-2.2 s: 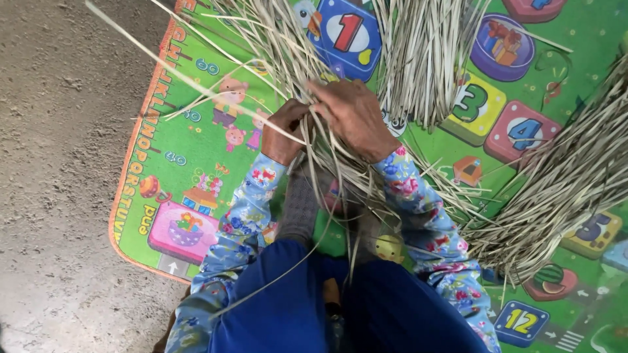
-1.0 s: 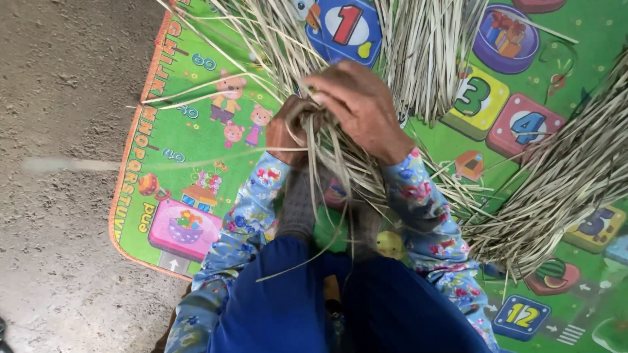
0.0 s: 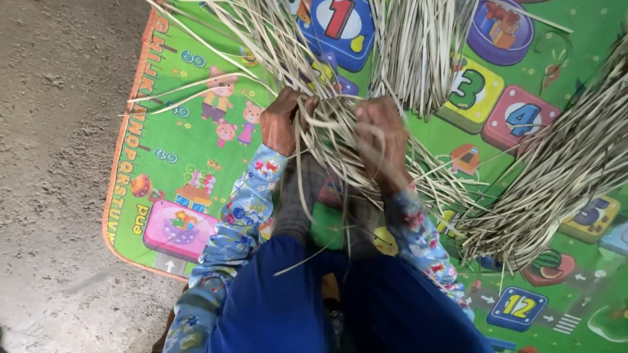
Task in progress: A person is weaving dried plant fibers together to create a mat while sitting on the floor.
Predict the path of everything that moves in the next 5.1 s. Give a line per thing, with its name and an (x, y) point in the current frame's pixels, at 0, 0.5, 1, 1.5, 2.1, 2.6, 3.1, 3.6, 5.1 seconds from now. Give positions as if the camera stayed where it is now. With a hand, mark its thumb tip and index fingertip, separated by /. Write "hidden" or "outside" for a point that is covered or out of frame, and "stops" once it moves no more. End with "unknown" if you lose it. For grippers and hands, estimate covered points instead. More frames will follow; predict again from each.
partly woven fiber mat: (320, 108) (325, 103) (325, 101) (323, 106) (323, 97) (323, 97) (320, 94) (322, 95) (321, 107)
small bundle of pale dried fibers: (419, 49) (419, 49) (419, 49) (419, 49) (419, 49) (419, 49) (419, 49) (419, 49) (409, 30)
left hand: (317, 94)/(312, 101) (330, 100)/(322, 101) (332, 96)/(321, 104) (311, 54)/(304, 80) (336, 98)/(305, 88) (324, 111)/(314, 100) (321, 101)/(314, 89) (326, 97)/(303, 116) (329, 112)/(311, 121)
right hand: (350, 118)/(351, 114) (304, 140)/(313, 115) (325, 136)/(317, 114) (325, 130)/(334, 150) (318, 125)/(321, 130) (303, 148)/(346, 77) (391, 150)/(397, 111) (475, 117)/(545, 75) (389, 49)/(439, 16)

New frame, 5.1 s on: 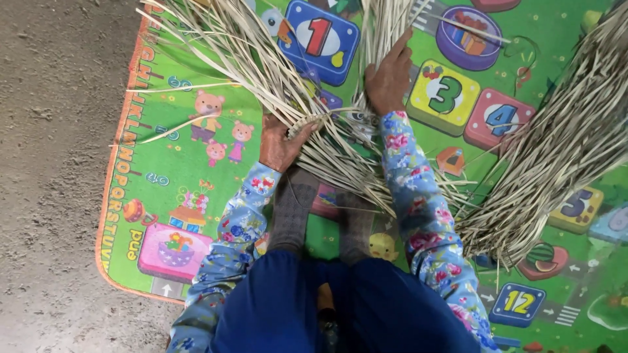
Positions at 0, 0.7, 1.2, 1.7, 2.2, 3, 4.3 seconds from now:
small bundle of pale dried fibers: (387, 44) (369, 49) stops
single dried fiber strip: hidden hidden hidden hidden (379, 55) (368, 62) (264, 121)
left hand: (316, 126)/(300, 135) (311, 130)/(295, 140) (320, 125)/(312, 117) (308, 121)/(302, 124) (303, 119)/(294, 121) (305, 121)/(306, 122) (174, 115)/(195, 118)
right hand: (369, 62)/(413, 29) (406, 77)/(403, 75) (349, 108)/(360, 101) (355, 101)/(361, 98) (378, 91)/(380, 92) (369, 100)/(365, 97) (340, 120)/(337, 116)

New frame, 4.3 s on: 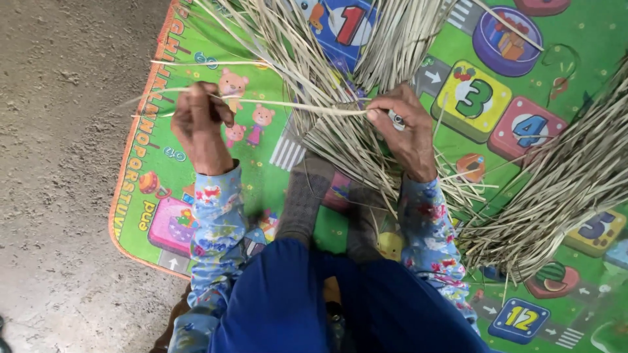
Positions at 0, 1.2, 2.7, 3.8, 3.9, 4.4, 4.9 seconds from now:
single dried fiber strip: (289, 105) (322, 106) hidden hidden hidden hidden hidden
left hand: (200, 90)/(220, 95) (314, 110)/(314, 108) (315, 100)/(315, 102) (310, 106)/(314, 106) (313, 110)/(315, 110) (308, 106)/(312, 107) (316, 109)/(318, 107)
right hand: (368, 111)/(366, 107) (340, 100)/(341, 102) (338, 121)/(326, 95) (316, 104)/(305, 100) (314, 97)/(302, 93) (319, 117)/(313, 111) (315, 95)/(304, 91)

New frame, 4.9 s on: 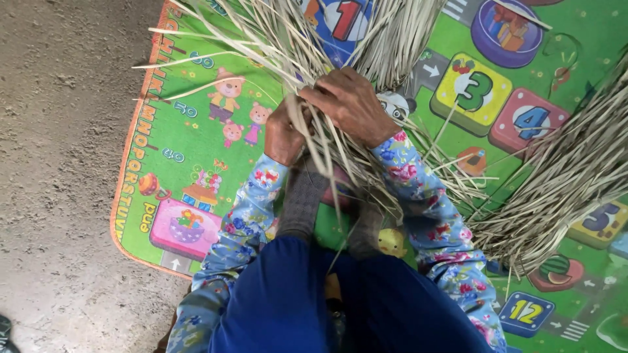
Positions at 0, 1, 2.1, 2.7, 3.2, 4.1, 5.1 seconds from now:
partly woven fiber mat: (316, 102) (319, 104) (331, 110) (334, 111) (327, 107) (330, 102) (329, 102)
left hand: (314, 106)/(316, 104) (311, 100)/(310, 103) (320, 91)/(316, 107) (326, 101)/(316, 109) (244, 32)/(254, 46) (323, 100)/(310, 106) (300, 101)/(295, 112)
right hand: (312, 92)/(301, 88) (319, 108)/(314, 107) (334, 163)/(342, 167) (329, 148)/(351, 119) (329, 139)/(333, 131) (438, 137)/(451, 109) (413, 73)/(412, 71)

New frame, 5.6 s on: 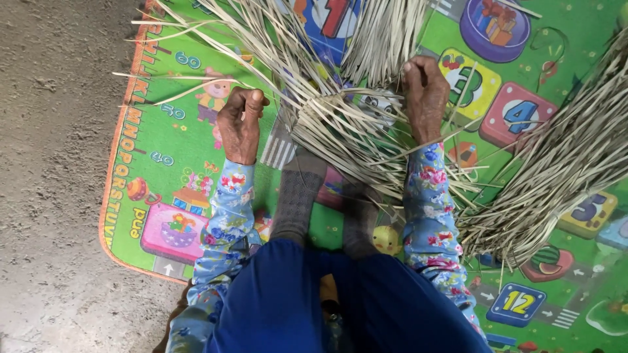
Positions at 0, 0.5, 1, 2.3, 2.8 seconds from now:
partly woven fiber mat: (316, 102) (316, 102) (316, 102) (302, 102) (303, 104)
single dried fiber strip: (414, 39) (336, 105) (304, 101) (289, 98) hidden
left hand: (258, 94)/(263, 109) (320, 121)/(320, 103) (260, 107)/(262, 108) (293, 105)/(298, 109) (300, 109)/(304, 105)
right hand: (409, 64)/(406, 69) (342, 110)/(337, 103) (352, 100)/(349, 98) (315, 107)/(294, 88) (304, 101)/(302, 96)

